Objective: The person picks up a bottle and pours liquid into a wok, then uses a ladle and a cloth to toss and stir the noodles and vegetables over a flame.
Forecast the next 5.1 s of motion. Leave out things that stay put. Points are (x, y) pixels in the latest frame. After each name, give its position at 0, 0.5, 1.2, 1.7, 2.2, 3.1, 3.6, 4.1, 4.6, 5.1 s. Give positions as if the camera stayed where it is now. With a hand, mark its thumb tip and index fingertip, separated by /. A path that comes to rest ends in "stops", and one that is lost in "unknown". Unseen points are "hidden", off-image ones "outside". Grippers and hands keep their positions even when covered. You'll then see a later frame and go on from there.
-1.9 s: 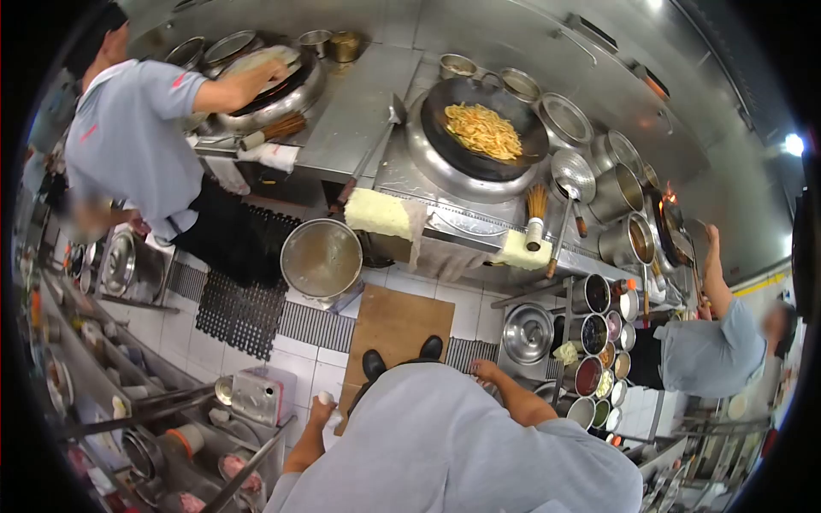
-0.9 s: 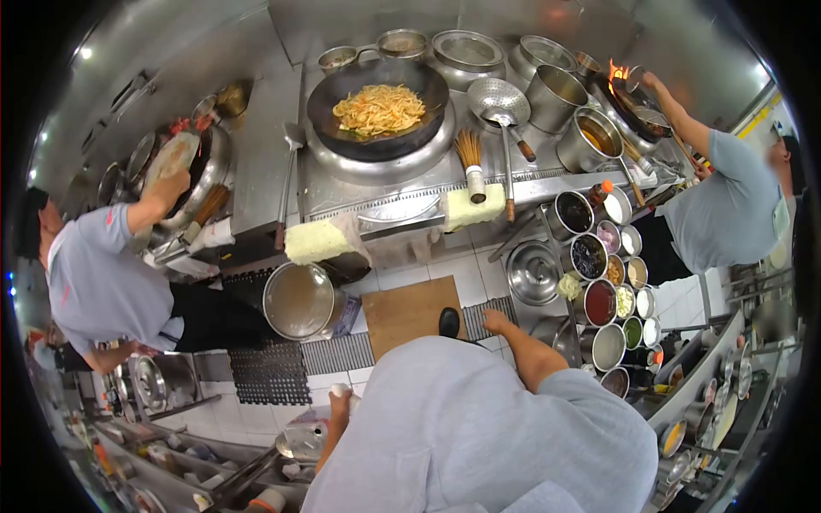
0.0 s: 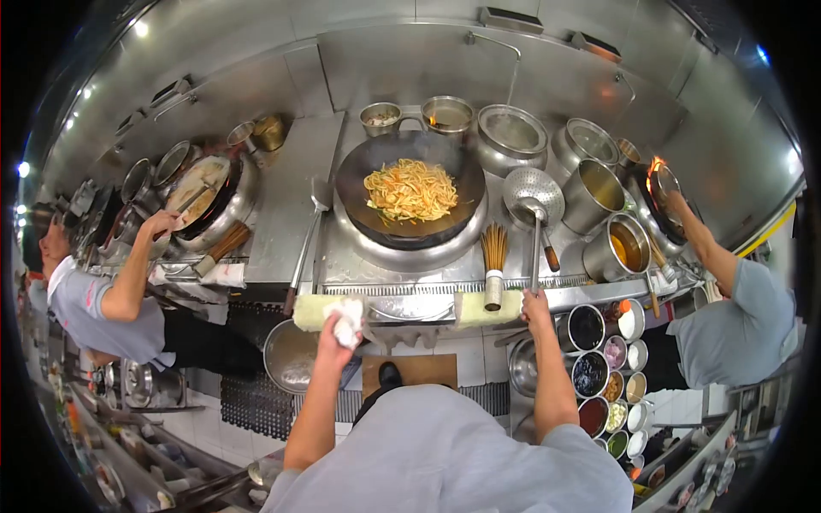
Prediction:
long-handled steel ladle: (536, 241) (479, 202) (447, 225) (433, 222) (462, 216) (456, 179) (449, 214) (454, 213) (447, 222) (497, 212)
white cloth: (346, 322) (395, 237) (390, 244) (389, 247) (388, 265) (343, 308) (403, 241) (386, 274) (388, 250) (389, 245)
noodles with vegetables: (410, 191) (410, 191) (407, 191) (413, 185) (408, 172) (406, 179) (415, 186) (410, 172) (406, 192) (403, 189)
left hand: (335, 309)/(350, 304) (389, 219)/(398, 222) (391, 228)/(393, 227) (390, 237)/(391, 235) (390, 256)/(389, 249) (333, 288)/(346, 288) (401, 229)/(403, 227) (389, 263)/(387, 252) (385, 241)/(386, 238) (388, 233)/(384, 228)
right hand: (524, 290)/(525, 292) (500, 271)/(506, 266) (497, 258)/(493, 237) (485, 268)/(483, 243) (516, 264)/(512, 236) (461, 209)/(469, 194) (503, 255)/(492, 228) (494, 264)/(492, 238) (498, 262)/(491, 235) (561, 248)/(546, 224)

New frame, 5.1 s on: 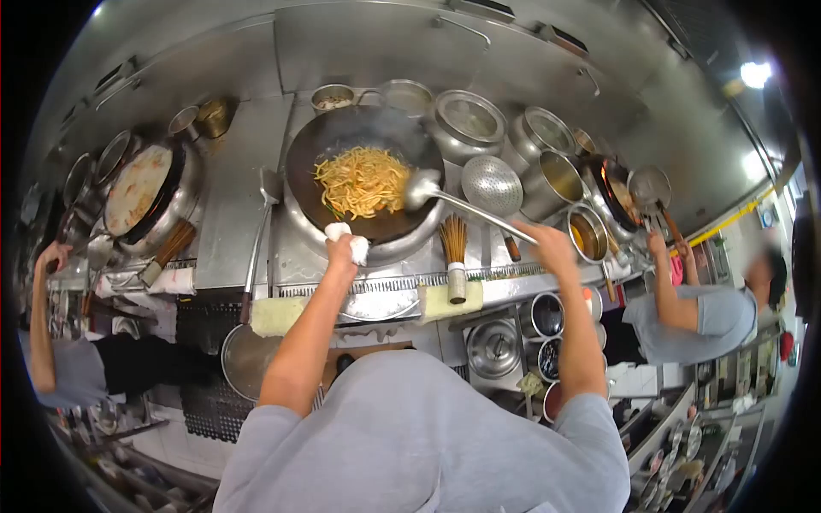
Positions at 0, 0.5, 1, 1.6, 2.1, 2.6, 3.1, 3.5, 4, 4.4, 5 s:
long-handled steel ladle: (464, 206) (433, 230) (434, 217) (410, 205) (489, 237) (488, 248) stops
white cloth: (350, 242) (347, 235) (302, 299) (307, 333) (298, 339) (291, 309) (370, 351) (497, 411) (503, 436) (368, 435) (285, 478)
left hand: (350, 230)/(344, 225) (348, 223)/(348, 219) (304, 281)/(308, 278) (304, 318)/(303, 312) (273, 325)/(295, 315) (287, 306)/(300, 291) (368, 346)/(367, 327) (457, 388)/(458, 370) (457, 427)/(454, 405) (347, 420)/(372, 407) (297, 479)/(290, 479)
right hand: (535, 247)/(521, 223) (480, 286)/(477, 267) (508, 254)/(500, 233) (449, 269)/(452, 245) (483, 286)/(496, 269) (434, 347)/(429, 332) (404, 375)/(401, 343) (511, 417)/(501, 383) (521, 439)/(502, 413) (415, 466)/(410, 428) (458, 454)/(455, 454)

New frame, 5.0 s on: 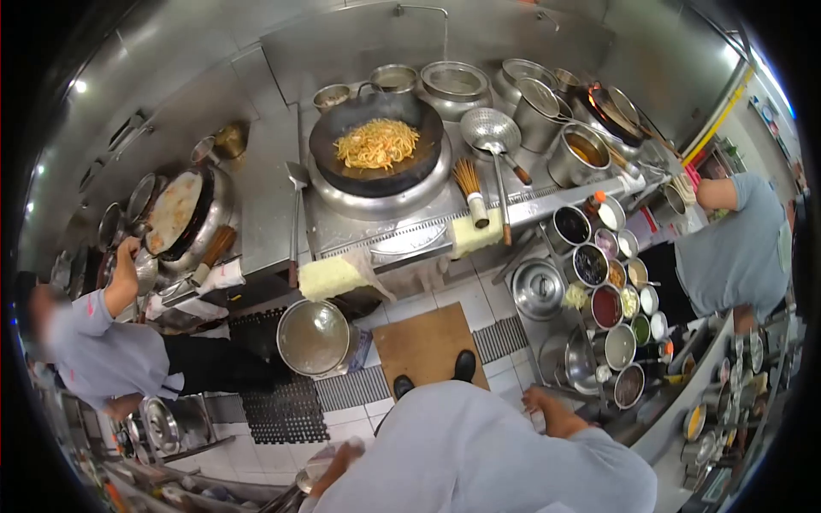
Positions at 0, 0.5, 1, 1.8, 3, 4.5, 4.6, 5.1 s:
long-handled steel ladle: (499, 177) (499, 177) (501, 158) (392, 127) (416, 137) (414, 117) (409, 115) (422, 127)
white cloth: (351, 448) (347, 392) (368, 256) (371, 183) (390, 216) (347, 253) (361, 228) (390, 186)
left hand: (363, 446)/(356, 449) (336, 386)/(346, 381) (347, 244)/(365, 234) (354, 166)/(369, 171) (388, 204)/(384, 199) (334, 238)/(344, 234) (341, 215)/(357, 212) (387, 173)/(386, 171)
right hand: (523, 389)/(520, 392) (514, 259)/(514, 255) (502, 199)/(505, 197) (408, 146)/(410, 136) (465, 162)/(452, 138) (434, 142)/(435, 132) (423, 132)/(425, 122) (476, 153)/(460, 135)

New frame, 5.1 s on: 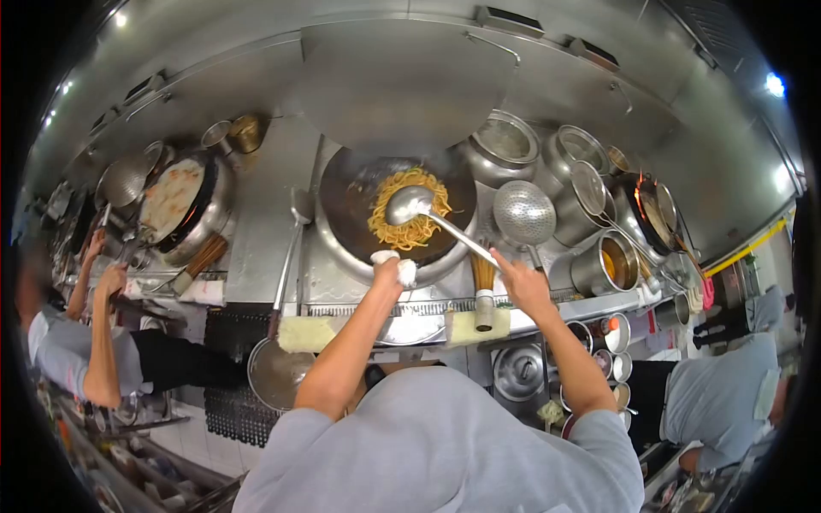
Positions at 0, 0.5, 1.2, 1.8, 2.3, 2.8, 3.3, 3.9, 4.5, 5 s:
black wok: (396, 201) (392, 217) (391, 225) (399, 203) stops
long-handled steel ladle: (452, 231) (446, 233) (440, 236) (494, 230) (463, 246) (449, 267) (451, 281) (451, 281) (440, 283) (440, 281)
white cloth: (398, 268) (383, 304) (382, 316) (379, 271) (334, 351) (333, 352) (340, 356) (391, 303) (356, 340) (367, 342)
left hand: (397, 252)/(398, 248) (386, 293)/(382, 282) (386, 303)/(380, 286) (376, 252)/(384, 257) (332, 335)/(333, 328) (326, 337)/(333, 333) (338, 341)/(339, 336) (392, 293)/(397, 285) (349, 321)/(357, 318) (369, 329)/(367, 321)
right hand: (504, 276)/(494, 250) (483, 279)/(481, 250) (486, 283)/(483, 254) (546, 257)/(531, 234) (520, 280)/(505, 255) (465, 331)/(472, 323) (492, 424)/(498, 418) (461, 325)/(457, 308) (469, 357)/(476, 345) (458, 357)/(469, 350)

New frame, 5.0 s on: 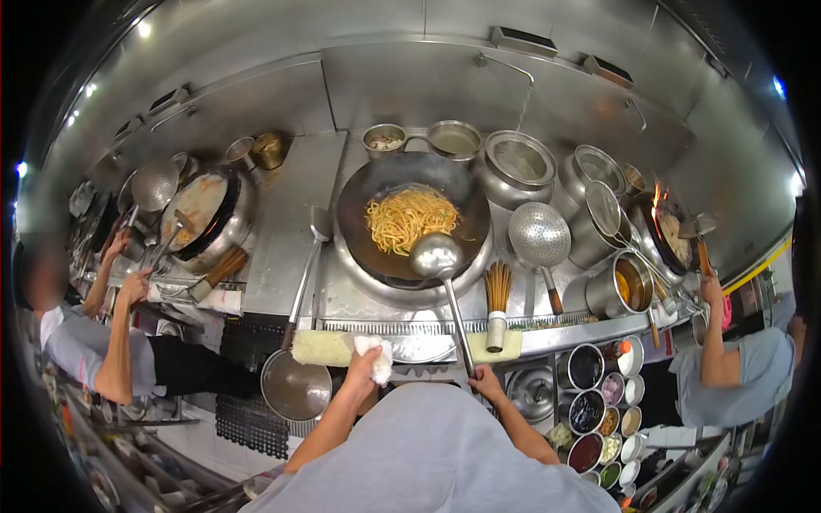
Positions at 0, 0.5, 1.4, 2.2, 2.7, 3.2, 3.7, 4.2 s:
black wok: (413, 219) (413, 219) (414, 218) (407, 238) (400, 255) (412, 224) stops
long-handled steel ladle: (453, 301) (485, 238) (459, 255) (450, 260) (458, 257) (506, 259) (504, 244) (454, 277)
white cloth: (377, 358) (363, 359) (407, 285) (399, 320) (391, 348) (397, 289) (340, 352) (324, 385)
noodles with vegetables: (410, 218) (410, 218) (420, 227) (414, 227) (413, 213) (407, 230) (406, 234) (408, 225)
left hand: (379, 345)/(378, 338) (365, 347)/(364, 339) (410, 271)/(411, 271) (400, 306)/(399, 301) (396, 332)/(394, 317) (400, 274)/(404, 275) (335, 338)/(342, 331) (317, 372)/(319, 366)
right hand: (467, 376)/(479, 370) (481, 296)/(486, 291) (506, 286)/(491, 262) (483, 301)/(481, 274) (492, 304)/(490, 276) (539, 295)/(536, 268) (541, 258)/(524, 239) (502, 315)/(495, 290)

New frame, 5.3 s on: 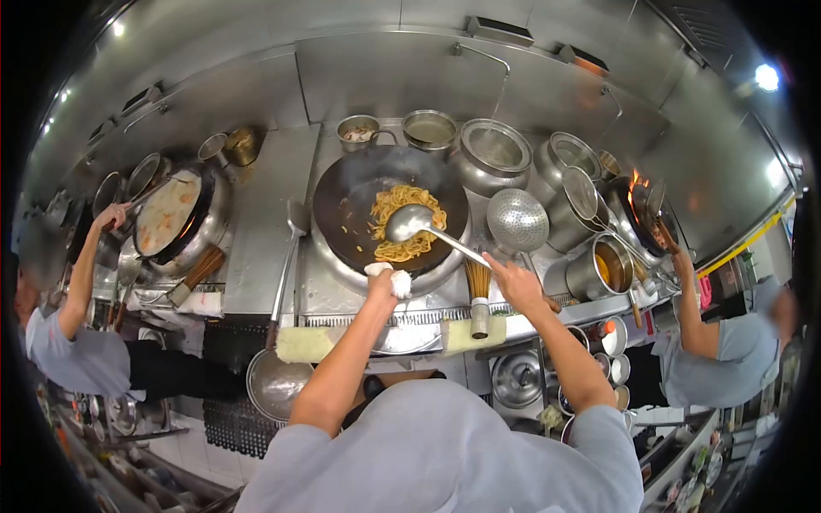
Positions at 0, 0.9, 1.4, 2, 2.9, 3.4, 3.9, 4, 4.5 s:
long-handled steel ladle: (452, 242) (421, 264) (431, 263) (455, 234) (430, 257) (458, 247) (451, 200) (446, 194) (434, 188)
white cloth: (393, 280) (383, 285) (381, 279) (387, 274) (381, 283) (374, 290) (331, 327) (329, 334) (330, 338)
noodles with vegetables: (407, 222) (389, 230) (392, 220) (386, 213) (392, 228) (387, 212) stops
left hand: (389, 260)/(392, 260) (378, 266)/(382, 265) (378, 263)/(379, 259) (390, 263)/(387, 258) (378, 269)/(381, 267) (374, 277)/(376, 273) (330, 310)/(332, 308) (327, 322)/(322, 318) (333, 329)/(317, 326)
right hand: (499, 274)/(487, 251) (474, 295)/(464, 269) (468, 309)/(468, 284) (495, 263)/(487, 245) (482, 287)/(471, 261) (499, 295)/(496, 267) (463, 232)/(470, 211) (460, 219)/(466, 202) (456, 208)/(457, 194)

